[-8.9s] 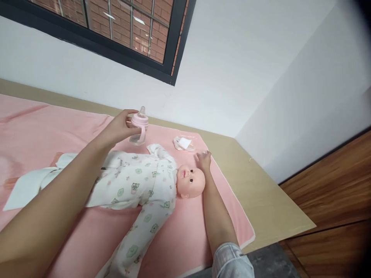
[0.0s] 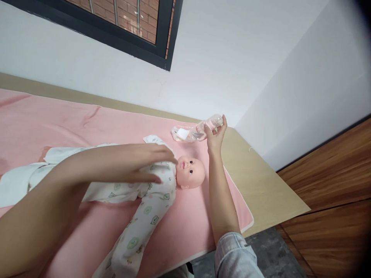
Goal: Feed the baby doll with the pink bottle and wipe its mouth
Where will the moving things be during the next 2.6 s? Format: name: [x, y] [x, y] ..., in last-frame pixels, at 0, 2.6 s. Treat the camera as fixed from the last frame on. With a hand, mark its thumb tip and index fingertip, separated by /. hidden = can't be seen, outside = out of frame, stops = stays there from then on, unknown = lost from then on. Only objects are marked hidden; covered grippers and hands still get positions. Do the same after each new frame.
right hand: [207, 126]/[224, 117] [199, 145]/[206, 142]

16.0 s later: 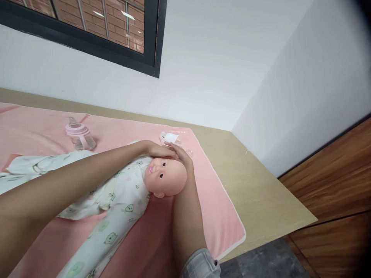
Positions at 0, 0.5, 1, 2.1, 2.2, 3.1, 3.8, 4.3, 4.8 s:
baby doll in white pajamas: [107, 193] [113, 192] [108, 186] [39, 192] stops
small white wipe: [171, 137] [171, 137] [171, 137] [170, 145] [161, 146] [139, 150] [145, 175] [148, 176] [147, 172]
left hand: [178, 159]/[176, 168] [179, 162]/[175, 168] [155, 147]/[159, 145] [135, 145]/[146, 135] [139, 146]/[150, 133] [137, 148]/[141, 149] [148, 173]/[141, 173] [149, 174]/[141, 172] [147, 171]/[144, 172]
right hand: [172, 142]/[167, 144] [178, 145]/[177, 142] [174, 146]/[174, 142] [173, 142]/[175, 138] [165, 142]/[165, 138] [141, 141]/[145, 135] [172, 152]/[172, 148] [174, 154]/[174, 149] [175, 153]/[175, 150]

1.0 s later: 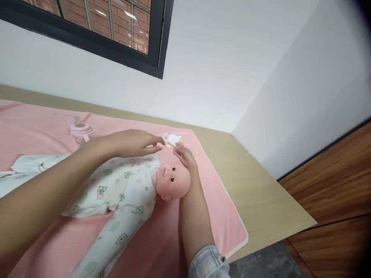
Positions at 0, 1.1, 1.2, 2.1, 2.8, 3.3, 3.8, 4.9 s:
baby doll in white pajamas: [115, 186] [59, 193] stops
small white wipe: [173, 140] [176, 146] [167, 148] [146, 152] [152, 176] [154, 177] [153, 173] [161, 165]
left hand: [162, 149]/[164, 146] [143, 146]/[153, 136] [147, 148]/[156, 134] [146, 150]/[149, 150] [154, 174]/[147, 174] [155, 175]/[148, 173] [153, 172]/[150, 173] [159, 166]/[162, 166]
right hand: [177, 147]/[177, 143] [179, 144]/[180, 140] [172, 144]/[172, 140] [149, 142]/[153, 137] [176, 153]/[175, 149] [177, 155]/[177, 151] [178, 154]/[178, 151] [180, 151]/[179, 150]

